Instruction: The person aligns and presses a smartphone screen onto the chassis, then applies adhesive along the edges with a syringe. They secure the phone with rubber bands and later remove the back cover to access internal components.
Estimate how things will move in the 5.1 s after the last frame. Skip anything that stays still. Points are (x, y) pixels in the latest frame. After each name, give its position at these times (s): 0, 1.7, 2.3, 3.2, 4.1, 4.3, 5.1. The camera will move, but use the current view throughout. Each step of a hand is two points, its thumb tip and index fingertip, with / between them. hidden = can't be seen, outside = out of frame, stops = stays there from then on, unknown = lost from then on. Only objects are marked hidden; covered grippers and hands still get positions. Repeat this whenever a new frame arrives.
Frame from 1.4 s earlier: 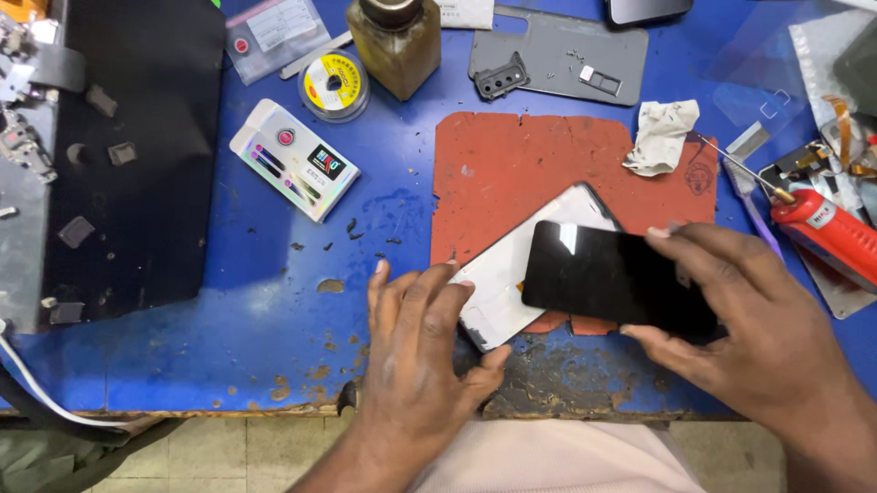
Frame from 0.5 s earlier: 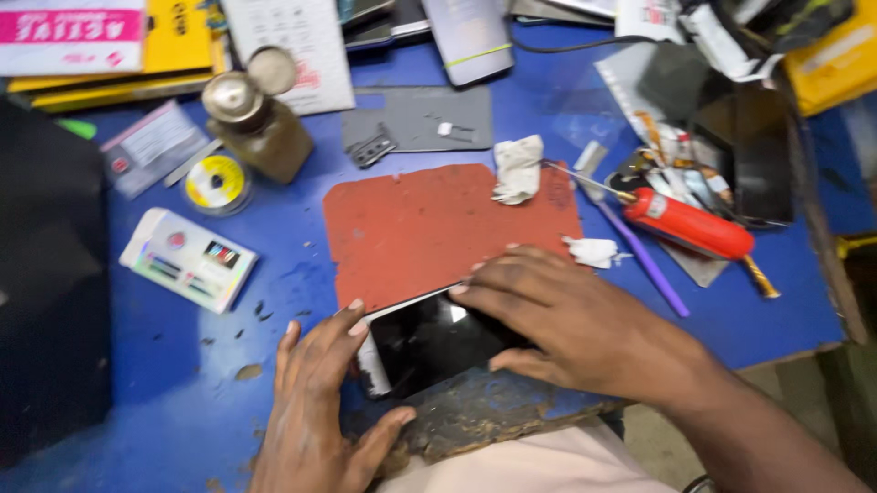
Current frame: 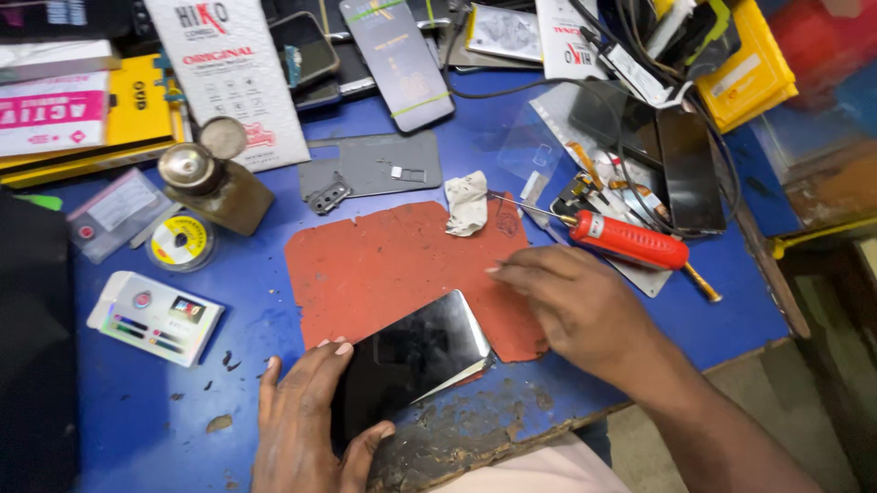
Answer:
black smartphone screen: (404, 363) (462, 332) stops
phone chassis with silver inner plate: (432, 370) hidden (422, 352) stops
black and yellow glue tube: hidden hidden (436, 463) (434, 335) (372, 374) (373, 377) (379, 406)
left hand: (386, 426)/(338, 348) (442, 420)/(361, 339) outside/(383, 455) (270, 434)/(275, 415) (349, 444)/(291, 391) stops

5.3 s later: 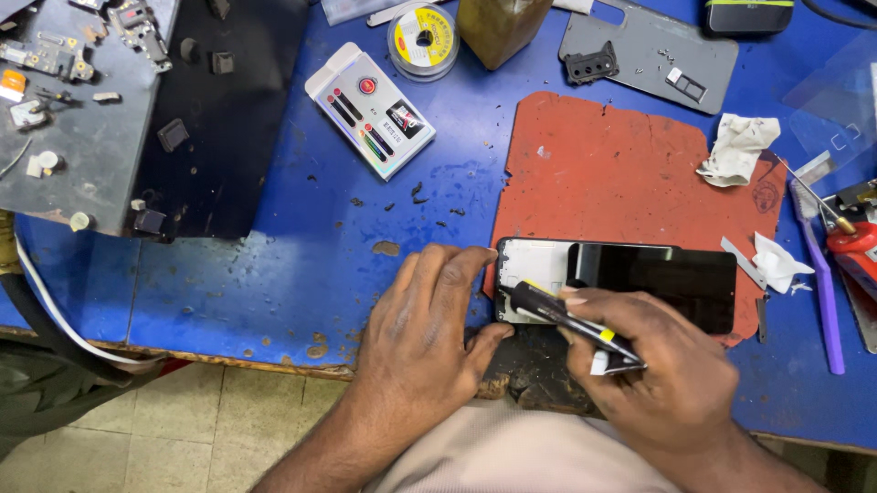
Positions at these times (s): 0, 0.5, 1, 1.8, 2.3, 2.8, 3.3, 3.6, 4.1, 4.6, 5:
black and yellow glue tube: (571, 319) (575, 303) (573, 312) (567, 322) (574, 319) (572, 329) (574, 340) (574, 347) (581, 334) (599, 331) (616, 338)
left hand: (500, 334)/(484, 253) (505, 334)/(484, 255) (502, 333)/(483, 256) (501, 332)/(485, 255) (502, 333)/(484, 255) (499, 333)/(484, 255) (499, 335)/(486, 256) (494, 333)/(488, 256) (494, 332)/(489, 258) (496, 334)/(492, 262) (497, 335)/(496, 267)
right hand: (570, 325)/(589, 297) (570, 312)/(589, 284) (568, 319)/(589, 294) (567, 330)/(585, 302) (571, 324)/(590, 301) (573, 338)/(589, 309) (571, 347)/(587, 317) (569, 354)/(583, 322) (579, 355)/(586, 310) (602, 363)/(600, 312) (621, 374)/(621, 322)

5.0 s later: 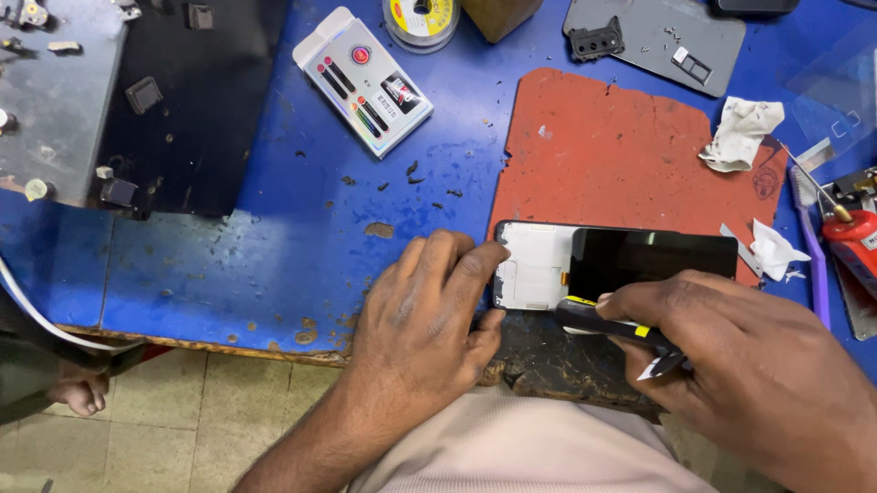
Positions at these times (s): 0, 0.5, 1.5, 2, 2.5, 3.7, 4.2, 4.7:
black smartphone screen: (652, 266) (652, 266) (652, 266) (652, 266) (652, 266) (712, 289) (670, 327) (632, 319)
phone chassis with silver inner plate: (582, 267) (577, 266) (576, 266) (575, 266) (578, 267) (597, 275) (602, 260) (576, 260)
black and yellow glue tube: (614, 325) (593, 266) (589, 260) (588, 261) (603, 263) outside (783, 269) (636, 250)
left hand: (494, 321)/(495, 251) (502, 322)/(531, 277) (499, 322)/(529, 275) (501, 320)/(528, 274) (505, 324)/(527, 274) (614, 318)/(684, 227) (582, 351)/(630, 304) (577, 357)/(602, 333)
right hand: (618, 361)/(620, 308) (599, 272)/(616, 243) (590, 265)/(603, 238) (592, 265)/(602, 241) (608, 270)/(622, 246) outside (765, 275)/(810, 259) (637, 264)/(654, 229)

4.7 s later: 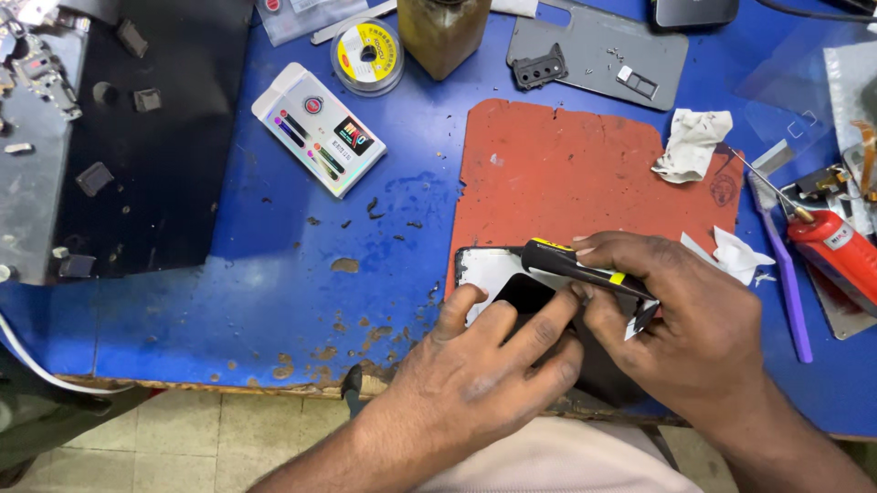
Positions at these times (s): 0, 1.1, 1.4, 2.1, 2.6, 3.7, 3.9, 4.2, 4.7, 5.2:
black smartphone screen: (582, 340) (582, 334) (580, 331) (589, 324) (577, 306) (567, 306) (566, 302) (570, 309) stops
phone chassis with silver inner plate: (534, 281) (549, 273) (551, 273) (568, 261) (565, 276) (561, 285) stops
black and yellow glue tube: (585, 270) (630, 270) (652, 270) (711, 269) (726, 271) (739, 316) (762, 316) (668, 327) (640, 323) (646, 323)
left hand: (540, 376)/(561, 352) (523, 364)/(550, 340) (518, 355)/(541, 333) (530, 354)/(531, 267) (542, 356)/(515, 263) (543, 364)/(506, 247) (540, 365)/(501, 244) (540, 370)/(501, 250) stops
right hand: (590, 283)/(598, 250) (636, 282)/(649, 253) (656, 282)/(672, 253) (716, 279)/(731, 251) (725, 281)/(747, 257) (743, 336)/(766, 303) (738, 329)/(764, 297) (645, 348)/(652, 311) (608, 338)/(621, 304) (623, 346)/(632, 304)

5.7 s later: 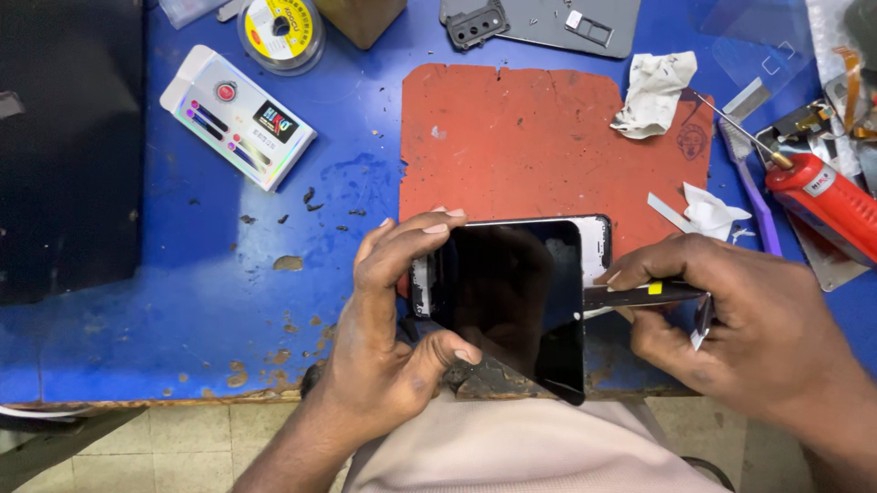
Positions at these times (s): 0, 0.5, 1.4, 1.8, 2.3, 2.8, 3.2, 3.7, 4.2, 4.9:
black smartphone screen: (507, 301) (505, 301) (507, 299) (508, 298) (532, 296) (537, 286) (531, 263) (508, 267) (505, 266) (553, 239)
phone chassis with silver inner plate: (510, 267) (514, 265) (514, 266) (516, 265) (528, 231) (523, 235) (514, 262) (505, 268) (505, 266) (553, 239)
black and yellow glue tube: (637, 294) (676, 295) (673, 280) (675, 264) (868, 140) (784, 132) stops
left hand: (481, 357)/(431, 239) (484, 357)/(429, 234) (485, 354)/(433, 231) (486, 352)/(435, 234) (501, 343)/(462, 243) (503, 335)/(516, 237) (373, 306)/(330, 242) (454, 350)/(445, 291) (443, 331)/(439, 285) (503, 267)/(476, 247)
right hand: (632, 323)/(636, 278) (679, 321)/(681, 276) (695, 295)/(674, 246) (694, 278)/(682, 233) (823, 169)/(859, 125) (593, 346)/(572, 279) (584, 322)/(547, 270) (570, 321)/(528, 272) (558, 315)/(523, 272) (649, 268)/(708, 160)

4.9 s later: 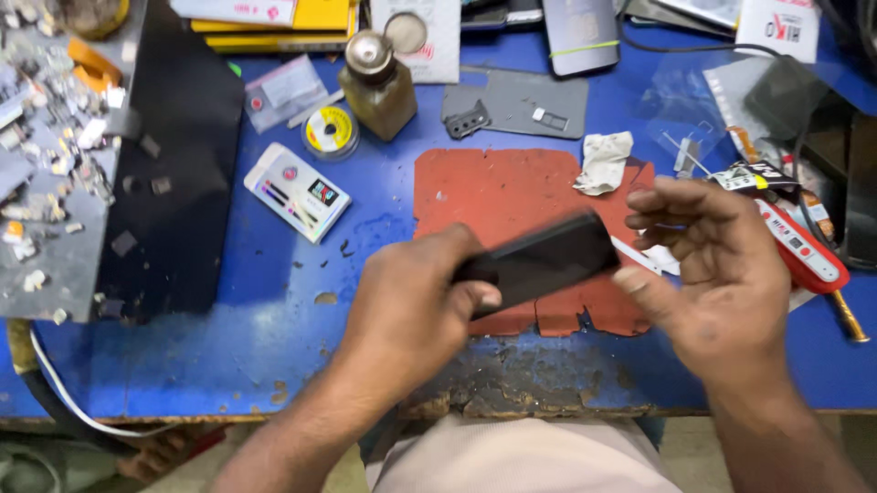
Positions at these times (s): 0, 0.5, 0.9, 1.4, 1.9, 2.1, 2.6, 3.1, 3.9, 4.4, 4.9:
black smartphone screen: (528, 267) (531, 281) (522, 296) (508, 282) (500, 292) (496, 294) (485, 297) (474, 280) (521, 291) (554, 288) (545, 306)
phone chassis with silver inner plate: (528, 267) (531, 281) (522, 296) (508, 282) (500, 292) (496, 294) (485, 297) (474, 278) (521, 288) (554, 288) (549, 298)
left hand: (492, 291)/(470, 275) (520, 276)/(510, 263) (508, 252)/(500, 261) (474, 247)/(480, 242) (461, 273)/(456, 247) (455, 278)/(453, 253) (440, 275)/(434, 251) (408, 251)/(403, 225) (449, 297)/(445, 270) (516, 291)/(526, 261) (531, 271)/(515, 277)
right hand: (595, 282)/(622, 202) (555, 272)/(542, 242) (548, 280)/(532, 250) (536, 283)/(524, 250) (544, 323)/(545, 303) (539, 323)/(539, 303) (534, 330)/(519, 276) (554, 308)/(551, 257) (591, 303)/(587, 271) (584, 265)/(590, 215) (579, 303)/(575, 257)

